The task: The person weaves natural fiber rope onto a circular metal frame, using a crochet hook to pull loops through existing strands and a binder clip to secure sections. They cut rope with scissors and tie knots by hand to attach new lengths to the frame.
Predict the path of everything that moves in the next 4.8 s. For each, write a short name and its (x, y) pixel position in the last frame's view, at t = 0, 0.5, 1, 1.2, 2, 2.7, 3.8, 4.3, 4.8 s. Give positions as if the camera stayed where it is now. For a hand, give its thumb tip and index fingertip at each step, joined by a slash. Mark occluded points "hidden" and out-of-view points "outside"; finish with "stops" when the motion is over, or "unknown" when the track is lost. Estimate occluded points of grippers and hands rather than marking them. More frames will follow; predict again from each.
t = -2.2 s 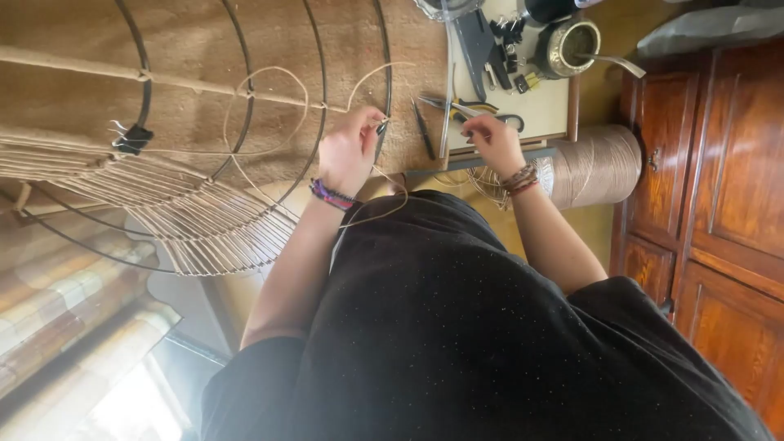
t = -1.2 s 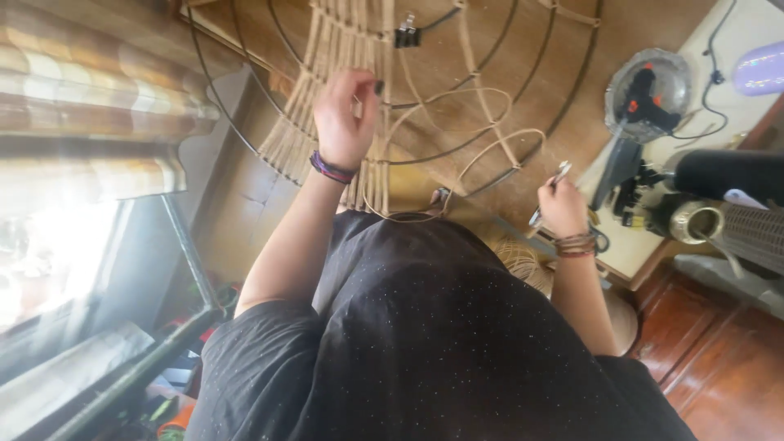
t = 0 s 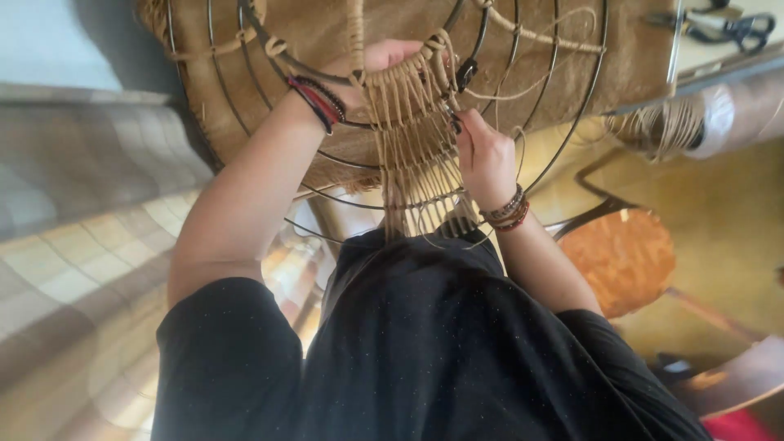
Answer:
dark metal hook tool: (457, 124) (447, 105) (455, 111) (441, 119) (443, 107) (435, 117) (431, 125) stops
left hand: (404, 77)/(418, 50) (440, 82)/(461, 74) (416, 56)/(419, 47) (422, 67)/(394, 89) (392, 64)/(401, 91) (385, 51)/(408, 93) (386, 80)/(378, 107) (374, 78)/(392, 99) (403, 76)/(397, 104)
right hand: (465, 128)/(455, 124) (457, 115)/(455, 123) (462, 117)/(457, 133) (450, 125)/(445, 143) (445, 118)/(447, 123) (442, 121)/(436, 134) (436, 131)/(431, 141) stops

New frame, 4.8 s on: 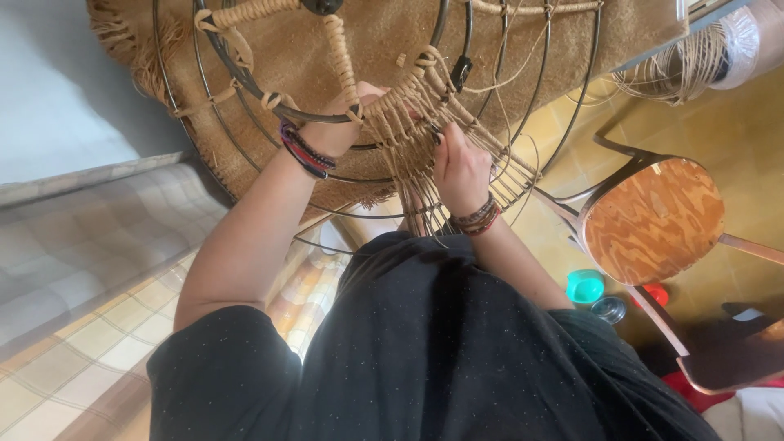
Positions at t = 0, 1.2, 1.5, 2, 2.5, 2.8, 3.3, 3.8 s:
left hand: (403, 95)/(403, 122) (389, 93)/(385, 118) (386, 94)/(398, 104) (359, 115)/(391, 103) (357, 126)/(381, 115) (340, 150)/(359, 141) (369, 113)/(381, 107) (410, 122)/(420, 118)

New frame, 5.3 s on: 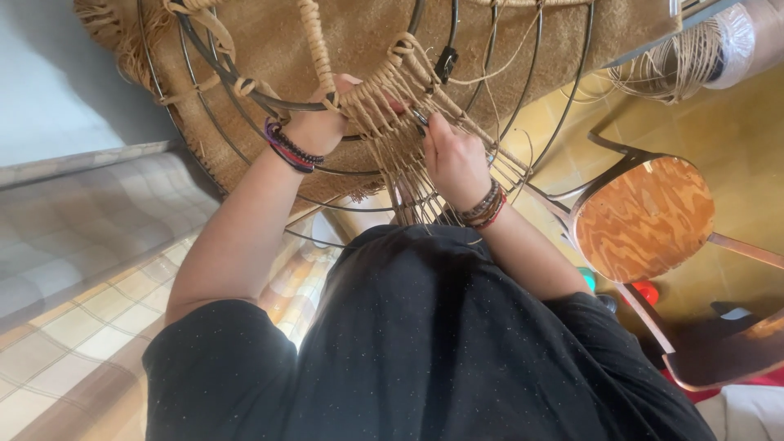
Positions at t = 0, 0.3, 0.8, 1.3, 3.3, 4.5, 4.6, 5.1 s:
dark metal hook tool: (421, 119) (456, 127) (511, 93) (498, 58) (455, 43) (391, 2) (388, 25) (389, 43)
left hand: (393, 105)/(401, 111) (350, 86)/(378, 67) (420, 131)/(354, 120) (427, 116)/(361, 121) (430, 81)/(366, 112) (415, 99)/(397, 104) (420, 103)/(382, 100) (409, 123)/(353, 96)
right hand: (430, 131)/(432, 138) (457, 131)/(460, 148) (496, 99)/(510, 110) (471, 64)/(452, 63) (461, 50)/(447, 49) outside outside/(372, 12) (361, 24)/(378, 32)

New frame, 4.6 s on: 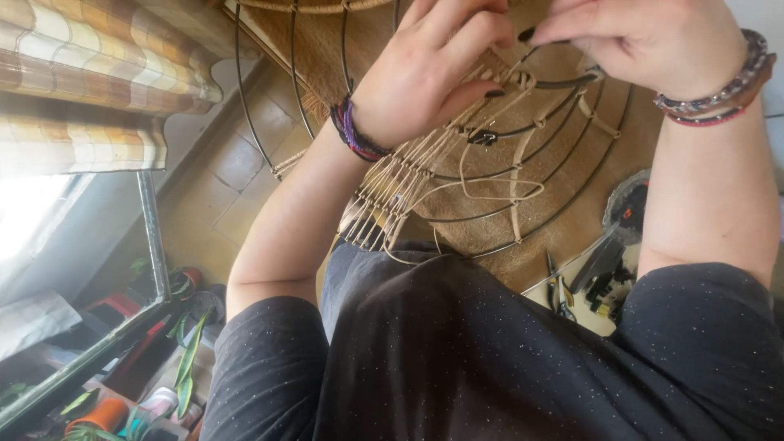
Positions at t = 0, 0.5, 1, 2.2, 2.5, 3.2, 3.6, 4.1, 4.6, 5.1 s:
left hand: (511, 81)/(502, 46) (495, 74)/(494, 19) (504, 67)/(492, 33) (497, 59)/(493, 37) (501, 63)/(493, 38) (497, 60)/(493, 40) (487, 48)/(499, 32) (493, 55)/(493, 36) (488, 53)/(495, 41) (508, 73)/(499, 33)
right hand: (560, 26)/(541, 33) (551, 13)/(539, 36) (558, 7)/(530, 36) (565, 0)/(532, 28) outside/(533, 28) outside/(529, 25) outside/(536, 20) outside/(526, 24) outside/(531, 28) outside/(524, 28)

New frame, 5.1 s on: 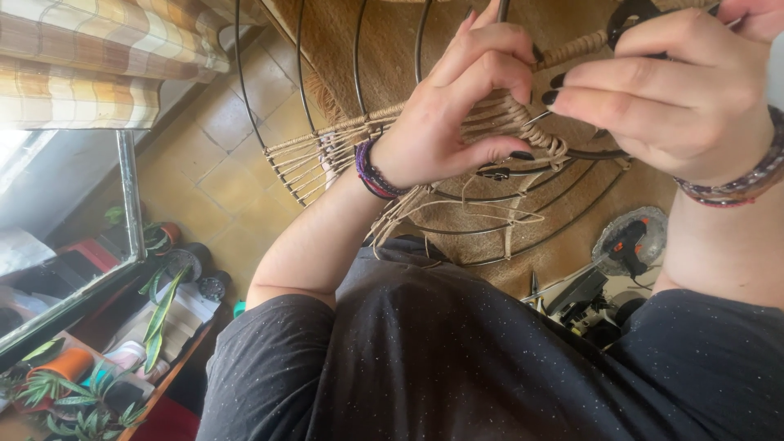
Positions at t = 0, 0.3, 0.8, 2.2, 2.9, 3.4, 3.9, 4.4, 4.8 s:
dark metal hook tool: (543, 115) (546, 122) (643, 51) (634, 68) (664, 64) (665, 61) (665, 61) (663, 68) (659, 64)
left hand: (525, 150)/(524, 97) (525, 168)/(526, 98) (506, 162)/(512, 50) (486, 127)/(523, 73) (497, 125)/(524, 74) (489, 119)/(523, 71) (499, 122)/(521, 72) (506, 128)/(523, 75) (492, 116)/(521, 72)
right hand: (609, 79)/(552, 91) (593, 87)/(558, 95) (686, 55)/(649, 20) (569, 90)/(587, 79) (566, 94)/(571, 98) (574, 91)/(581, 84) (567, 92)/(571, 94) (568, 96)/(569, 98) (574, 86)/(582, 85)

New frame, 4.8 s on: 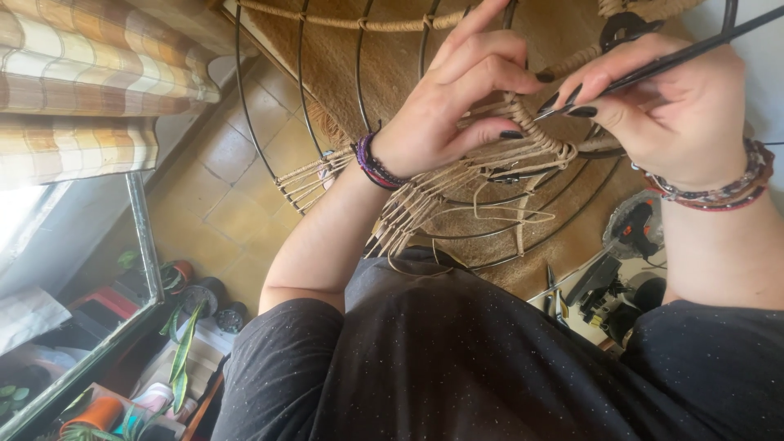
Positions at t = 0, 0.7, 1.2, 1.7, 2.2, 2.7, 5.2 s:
dark metal hook tool: (657, 66) (645, 55) (653, 51) (654, 62) (652, 69) (617, 68) (671, 174)
left hand: (513, 130)/(532, 87) (508, 128)/(535, 91) (522, 129)/(537, 90) (508, 120)/(537, 92) (516, 126)/(533, 96) (448, 116)/(469, 54) (402, 161)/(387, 120)
right hand: (581, 93)/(588, 91) (562, 93)/(566, 89) (563, 92)/(568, 95) (573, 93)/(579, 90) (568, 94)/(572, 97) (592, 76)/(598, 67) (671, 157)/(688, 132)

